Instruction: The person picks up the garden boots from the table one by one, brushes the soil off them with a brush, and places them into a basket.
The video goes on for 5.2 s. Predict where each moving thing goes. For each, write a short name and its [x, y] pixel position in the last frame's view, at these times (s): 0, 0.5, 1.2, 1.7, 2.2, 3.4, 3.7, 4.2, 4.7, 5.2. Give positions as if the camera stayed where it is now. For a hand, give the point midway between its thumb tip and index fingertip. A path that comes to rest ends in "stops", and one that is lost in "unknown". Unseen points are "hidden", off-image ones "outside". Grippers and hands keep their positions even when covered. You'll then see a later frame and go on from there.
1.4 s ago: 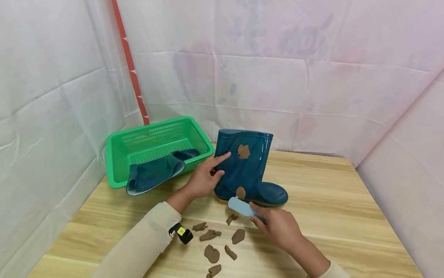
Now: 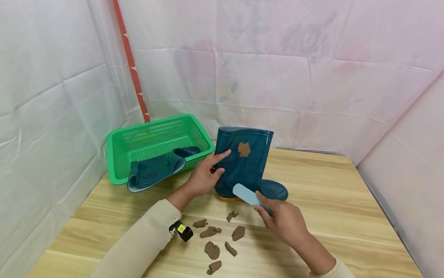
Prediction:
light blue brush: [250, 198] [247, 209] [251, 202] [251, 206] [253, 199] [254, 198] [255, 194] [252, 198] [250, 204] [251, 199]

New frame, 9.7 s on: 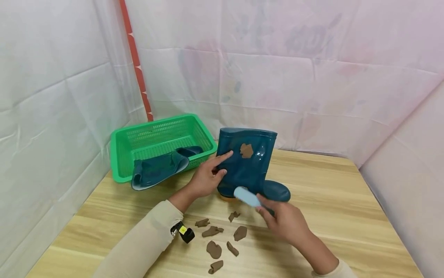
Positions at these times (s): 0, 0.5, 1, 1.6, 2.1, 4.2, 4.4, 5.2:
light blue brush: [251, 200] [256, 190] [251, 205] [254, 195] [249, 207] [258, 188] [250, 202] [261, 173]
right hand: [261, 202] [264, 198] [261, 203] [262, 201] [259, 206] [263, 200] [263, 202] [273, 179]

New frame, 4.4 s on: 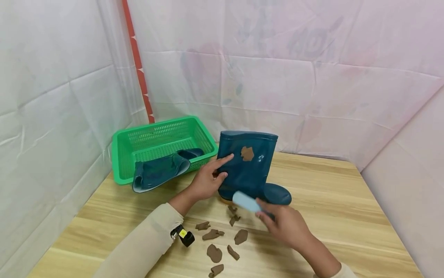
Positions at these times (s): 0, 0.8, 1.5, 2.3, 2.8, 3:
light blue brush: [250, 205] [261, 176] [262, 167] [259, 174] [258, 173] hidden
right hand: [263, 204] [273, 182] [271, 178] stops

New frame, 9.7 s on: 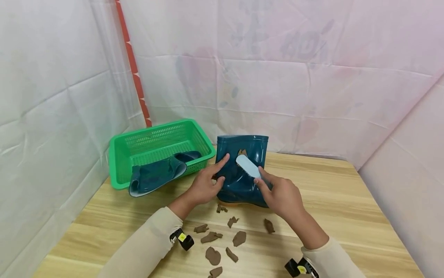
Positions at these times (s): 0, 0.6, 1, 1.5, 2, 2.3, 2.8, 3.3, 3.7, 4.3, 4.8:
light blue brush: [252, 170] [251, 165] [256, 163] [260, 166] [258, 166] [255, 163] [261, 164] [262, 165] [254, 166] stops
right hand: [261, 176] [263, 169] [266, 170] [269, 171] [268, 172] [266, 171] [270, 171] [272, 171] [265, 172] stops

